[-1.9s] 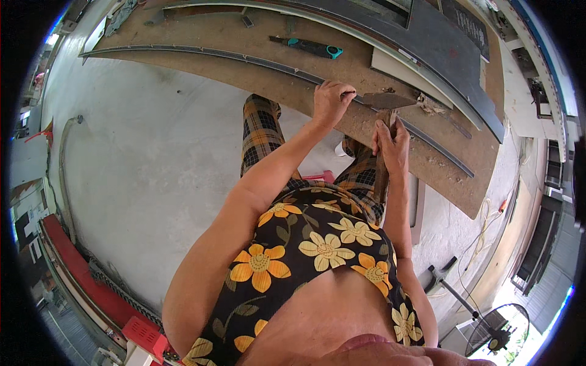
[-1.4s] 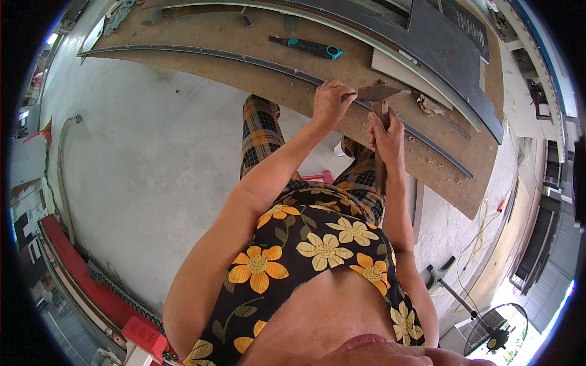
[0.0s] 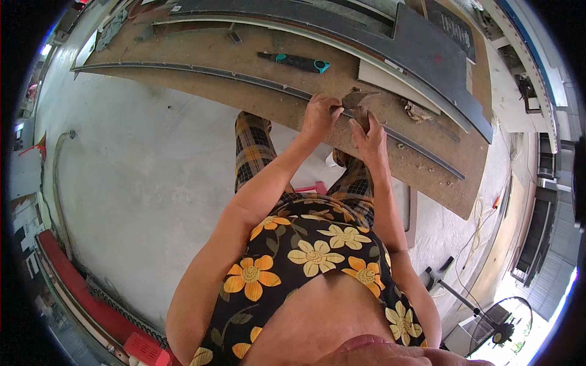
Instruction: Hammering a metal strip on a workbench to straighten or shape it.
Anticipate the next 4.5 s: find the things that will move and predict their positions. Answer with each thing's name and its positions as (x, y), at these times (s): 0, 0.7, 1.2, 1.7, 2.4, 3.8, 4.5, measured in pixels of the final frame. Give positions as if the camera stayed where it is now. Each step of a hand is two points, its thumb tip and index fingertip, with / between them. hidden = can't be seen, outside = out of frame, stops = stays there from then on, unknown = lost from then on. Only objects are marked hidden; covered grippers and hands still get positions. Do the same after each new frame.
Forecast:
hammer with wooden handle: (359, 108) (354, 112) (351, 111) (364, 158) (361, 181) (355, 184) (356, 184)
left hand: (339, 110)/(338, 106) (335, 110)/(335, 103) (331, 107)/(331, 101) (335, 109)/(335, 99) (342, 108)/(339, 102) (308, 116)/(308, 108) (253, 137)/(249, 134)
right hand: (352, 122)/(359, 114) (349, 125)/(358, 116) (348, 126)/(358, 116) (359, 172)/(364, 162) (354, 194)/(355, 195) (352, 200)/(356, 188) (352, 197)/(359, 186)

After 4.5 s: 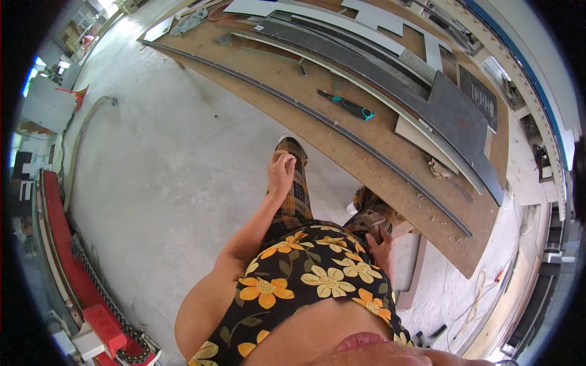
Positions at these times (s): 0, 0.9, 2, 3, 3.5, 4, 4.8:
hammer with wooden handle: (375, 224) (363, 209) (297, 104) (338, 14) (332, 18) (329, 15) (325, 16)
left hand: (294, 161)/(291, 157) (270, 182)/(249, 159) (201, 144)/(201, 144) (272, 34)/(277, 28) (292, 15)/(296, 5) (299, 28)/(301, 13) (298, 28)/(301, 11)
right hand: (368, 235)/(376, 227) (355, 222)/(362, 214) (289, 115)/(305, 117) (337, 22)/(346, 21) (333, 27)/(339, 23) (332, 21)/(339, 21) (371, 14)/(379, 15)

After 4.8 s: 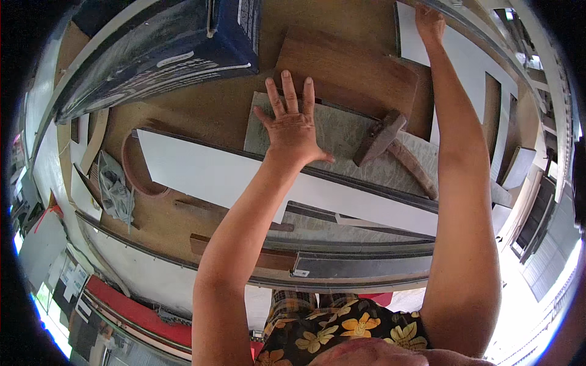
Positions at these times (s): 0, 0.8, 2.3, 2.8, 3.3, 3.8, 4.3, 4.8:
hammer with wooden handle: (392, 146) (392, 146) (392, 146) (412, 123) (438, 193) (417, 303) (385, 321) (390, 322)
left hand: (331, 158)/(311, 79) (328, 163)/(307, 82) (351, 256)/(350, 254) (331, 285)/(327, 282) (322, 295)/(322, 292) (334, 310)/(332, 306) (323, 311)/(324, 305) (349, 305)/(350, 300)
right hand: (427, 5)/(437, 2) (435, 9)/(440, 6) (426, 156)/(430, 145) (421, 144)/(426, 125) (440, 204)/(443, 197) (410, 298)/(411, 298) (378, 325)/(386, 321) (383, 327)/(389, 322)

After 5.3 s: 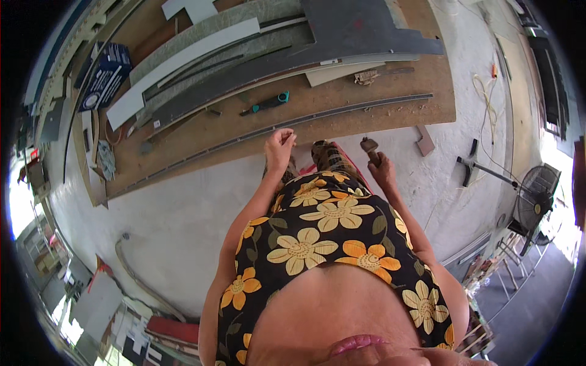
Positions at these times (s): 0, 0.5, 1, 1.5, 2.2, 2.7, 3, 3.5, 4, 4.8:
hammer with wooden handle: (371, 151) (385, 148) (390, 137) (401, 130) (390, 128) (369, 116) (360, 109) (359, 108) (355, 112) (353, 114)
left hand: (292, 136)/(291, 133) (310, 131)/(310, 128) (338, 119)/(338, 119) (339, 112)/(338, 112) (343, 110)/(340, 108) (345, 110)/(343, 108) (343, 111)/(342, 107) (346, 110)/(343, 107) (345, 112)/(343, 107) (342, 115)/(342, 109)
right hand: (369, 164)/(374, 159) (382, 160)/(387, 154) (391, 148)/(393, 140) (402, 140)/(403, 133) (393, 137)/(393, 129) (372, 125)/(374, 116) (360, 119)/(363, 110) (362, 118)/(364, 110) (360, 120)/(363, 112) (360, 124)/(361, 113)

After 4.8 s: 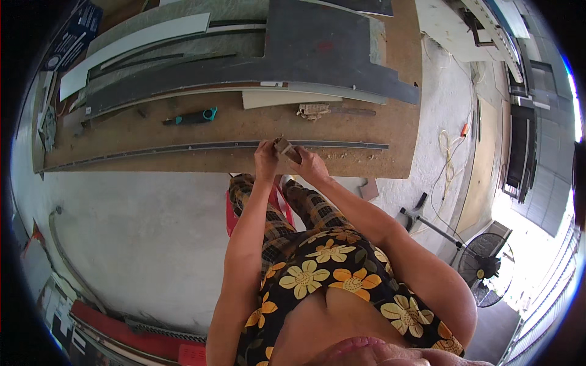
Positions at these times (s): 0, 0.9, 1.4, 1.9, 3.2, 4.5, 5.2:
hammer with wooden handle: (287, 150) (348, 194) (350, 186) (295, 152) (292, 153) (386, 142) (388, 145)
left hand: (275, 149)/(277, 141) (272, 145)/(270, 141) (274, 148)/(272, 145) (271, 151)/(271, 141) (274, 154)/(273, 144) (381, 38)/(379, 37) (404, 67)/(404, 67)
right hand: (290, 164)/(296, 152) (346, 205)/(351, 199) (346, 196)/(351, 192) (299, 165)/(303, 153) (296, 165)/(302, 153) (383, 147)/(387, 145) (383, 149)/(389, 148)

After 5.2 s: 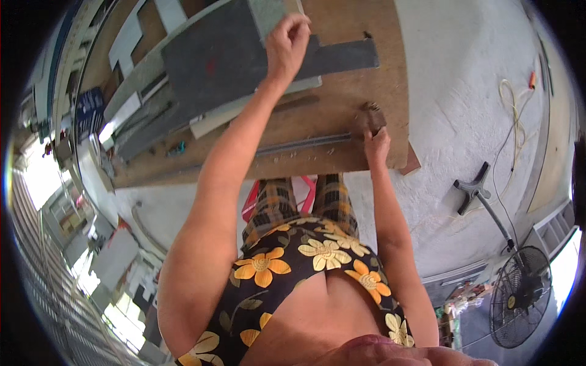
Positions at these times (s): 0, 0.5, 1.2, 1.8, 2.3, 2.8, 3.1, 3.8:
hammer with wooden handle: (375, 121) (379, 116) (337, 152) (304, 153) (284, 151) (284, 149) (283, 149) (281, 145)
left hand: (306, 27)/(309, 25) (291, 157)/(292, 151) (263, 151)/(261, 147) (268, 148)/(267, 143) stops
right hand: (365, 129)/(378, 124) (370, 121)/(377, 118) (330, 163)/(340, 159) (300, 168)/(310, 156) (284, 165)/(291, 150) (281, 162)/(289, 148) (279, 163)/(288, 148) (282, 157)/(287, 144)

